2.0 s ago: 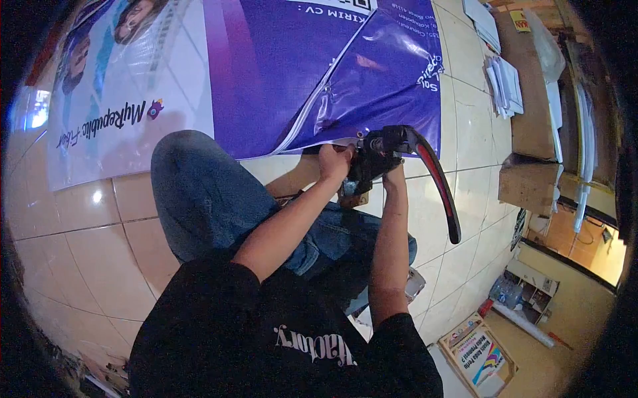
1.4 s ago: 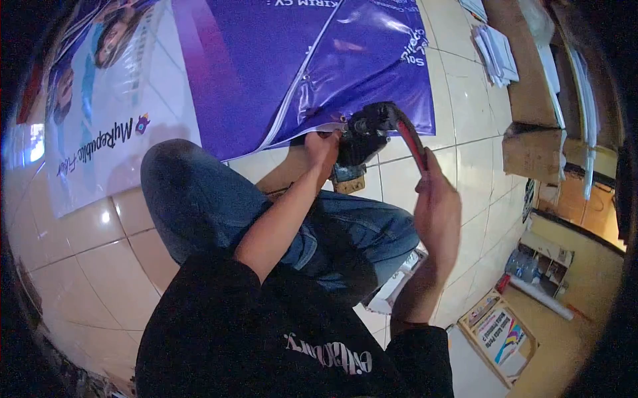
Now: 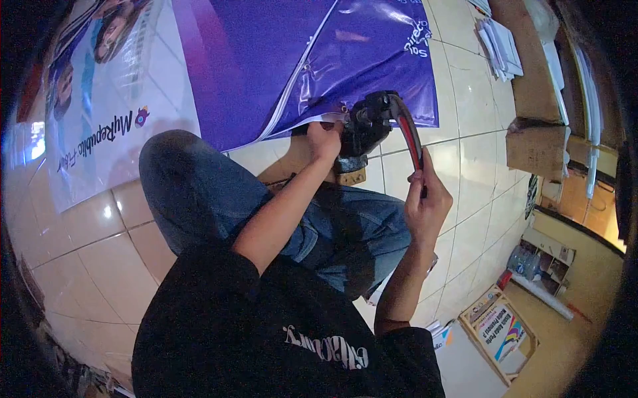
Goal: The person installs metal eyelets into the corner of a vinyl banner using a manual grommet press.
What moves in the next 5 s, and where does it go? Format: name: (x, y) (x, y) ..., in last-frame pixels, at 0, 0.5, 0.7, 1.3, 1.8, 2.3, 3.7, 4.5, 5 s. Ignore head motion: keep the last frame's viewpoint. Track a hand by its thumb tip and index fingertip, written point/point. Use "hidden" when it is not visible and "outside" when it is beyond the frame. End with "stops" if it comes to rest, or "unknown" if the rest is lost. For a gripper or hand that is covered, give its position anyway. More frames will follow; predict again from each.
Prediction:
manual grommet press with lever: (369, 122) (369, 123) (370, 122) (372, 122) (369, 120) (370, 123) (369, 123) (361, 120) (379, 165)
purple and white vinyl banner: (251, 65) (255, 61) (253, 64) (256, 63) (254, 64) (255, 64) (251, 47) (251, 47) (275, 39)
left hand: (342, 123)/(332, 117) (342, 122)/(335, 115) (340, 125)/(333, 120) (341, 123)/(333, 116) (340, 124)/(332, 118) (342, 124)/(333, 119) (451, 150)/(455, 121) (358, 84)/(361, 71) (346, 147)/(352, 120)
right hand: (420, 176)/(426, 149) (406, 177)/(414, 157) (413, 177)/(420, 154) (410, 177)/(417, 156) (410, 172)/(417, 151) (411, 174)/(418, 156) (449, 184)/(447, 176) (359, 139)/(363, 124) (394, 189)/(392, 170)

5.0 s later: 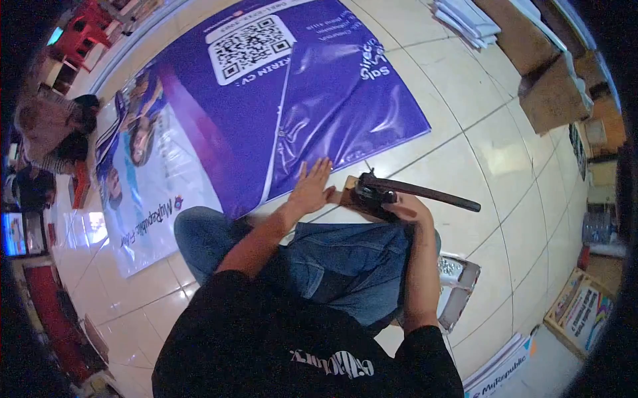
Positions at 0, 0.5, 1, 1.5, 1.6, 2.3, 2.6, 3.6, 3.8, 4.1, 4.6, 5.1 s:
manual grommet press with lever: (373, 193) (374, 196) (369, 198) (367, 198) (367, 199) (365, 204) (370, 198) (377, 194) stops
purple and white vinyl banner: (239, 124) (266, 111) (297, 92) (274, 96) (275, 91) (263, 101) (247, 113) stops
left hand: (333, 187)/(329, 162) (346, 162)/(346, 152) (424, 134)/(415, 122) (416, 137)/(402, 125) (419, 136)/(408, 125) (403, 99)/(399, 97) (248, 44)/(245, 43) (308, 145)/(300, 128) (321, 182)/(321, 167) (314, 169)/(311, 167) (312, 163)/(312, 157) (331, 191)/(331, 171)
right hand: (383, 210)/(379, 193) (385, 205)/(375, 185) (393, 207)/(380, 184) (384, 208)/(370, 183) (386, 208)/(372, 183) (384, 208)/(368, 185) (377, 203)/(366, 181) (391, 210)/(397, 184) (442, 258)/(445, 256) (412, 311)/(415, 307) (404, 314)/(407, 308) (458, 215)/(455, 209)

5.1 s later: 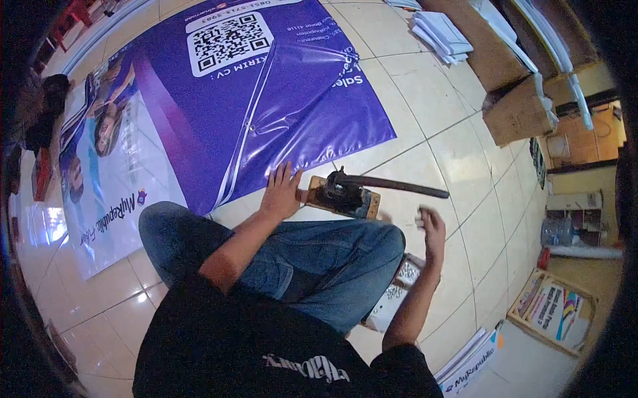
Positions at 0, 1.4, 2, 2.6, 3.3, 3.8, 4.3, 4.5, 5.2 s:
purple and white vinyl banner: (221, 109) (211, 125) (208, 128) (208, 128) (201, 140) (205, 138) (209, 137) stops
left hand: (300, 190)/(301, 170) (281, 175)/(282, 174) (282, 172)/(289, 171) (281, 172)/(290, 173) (294, 175)/(301, 177) (275, 176)/(273, 165) (257, 158)/(244, 144) (278, 173)/(273, 154) (274, 182)/(277, 169)
right hand: (423, 214)/(421, 209) (428, 216)/(425, 216) (446, 277)/(452, 274) (389, 297)/(390, 292) (398, 305)/(397, 303) (389, 315)/(390, 313) (385, 312)/(386, 313) (411, 289)/(411, 288) (333, 190)/(323, 188)

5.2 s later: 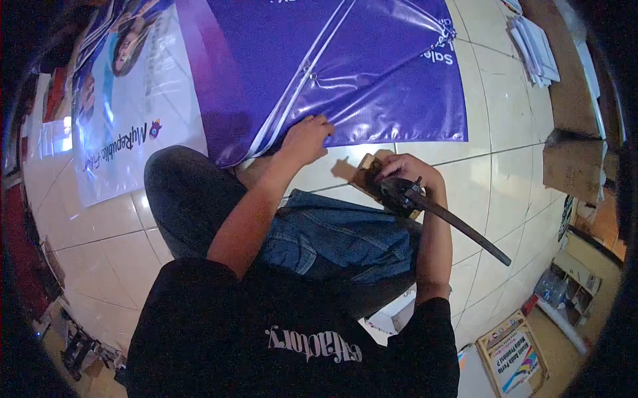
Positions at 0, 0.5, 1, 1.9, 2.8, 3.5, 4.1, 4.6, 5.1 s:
manual grommet press with lever: (397, 191) (397, 191) (379, 163) (374, 148) stops
purple and white vinyl banner: (259, 75) (253, 64) (225, 76) (240, 66) (236, 66) (256, 66) (251, 56) (245, 70) (235, 74)
left hand: (322, 151)/(331, 135) (329, 142)/(330, 136) (329, 149)/(329, 145) (342, 141)/(348, 142) (343, 143)/(347, 142) (344, 145)/(353, 143) (340, 144)/(347, 148) (345, 148)/(352, 144) (349, 149)/(350, 148)
right hand: (390, 185)/(379, 177) (404, 209)/(401, 185) (365, 178)/(373, 166) (364, 155)/(372, 147) (363, 163)/(370, 155) (394, 201)/(420, 180) (418, 273)/(424, 268) (429, 292)/(434, 288) (430, 225)/(432, 222)

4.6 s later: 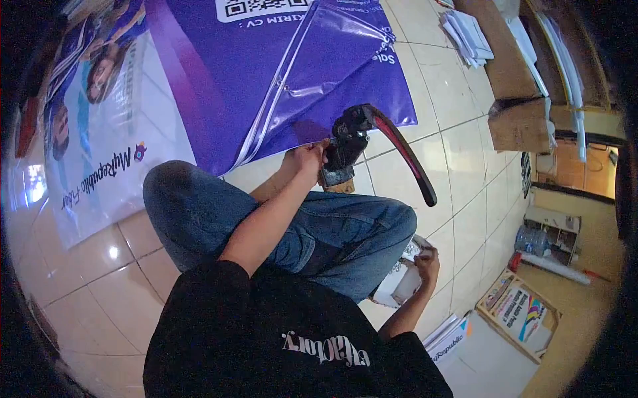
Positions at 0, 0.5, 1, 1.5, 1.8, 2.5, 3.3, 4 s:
purple and white vinyl banner: (234, 85) (227, 89) (228, 91) (234, 97) (234, 97) (226, 99) (228, 99) (235, 98)
right hand: (419, 255)/(421, 251) (405, 189)/(405, 188) (355, 138)/(354, 134) (371, 141)/(369, 140) (367, 142)/(366, 140) unknown

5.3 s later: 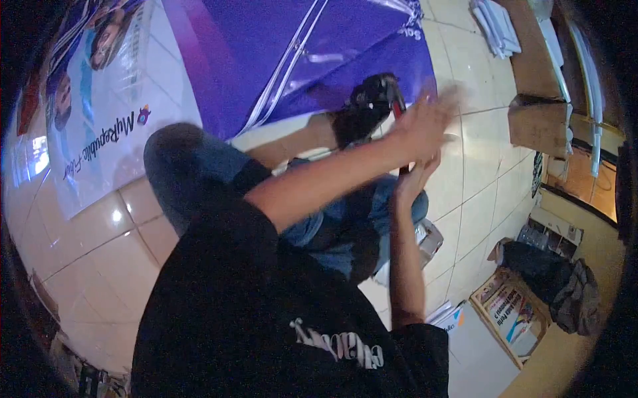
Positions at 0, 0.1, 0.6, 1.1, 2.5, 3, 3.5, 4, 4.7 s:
manual grommet press with lever: (370, 102) (371, 103) (371, 103) (376, 130) (361, 109) (362, 110) (368, 109) (389, 148) (380, 141)
purple and white vinyl banner: (244, 58) (244, 58) (244, 58) (267, 35) (238, 36) (242, 40) (248, 29) (243, 34) (245, 35)
left hand: (462, 146)/(464, 123) (460, 137)/(467, 110) (454, 122)/(453, 93) (363, 116)/(367, 96) (309, 105)/(311, 100) (309, 111)/(314, 94) (316, 118)/(317, 103) (315, 106)/(312, 103) (325, 98)/(324, 95)
right hand: (427, 155)/(434, 146) (452, 177)/(460, 168) (422, 144)/(434, 142) (453, 170)/(453, 159) (420, 153)/(424, 145) (365, 103)/(365, 85) (360, 121)/(365, 103) (387, 161)/(390, 139) (378, 154)/(385, 134)

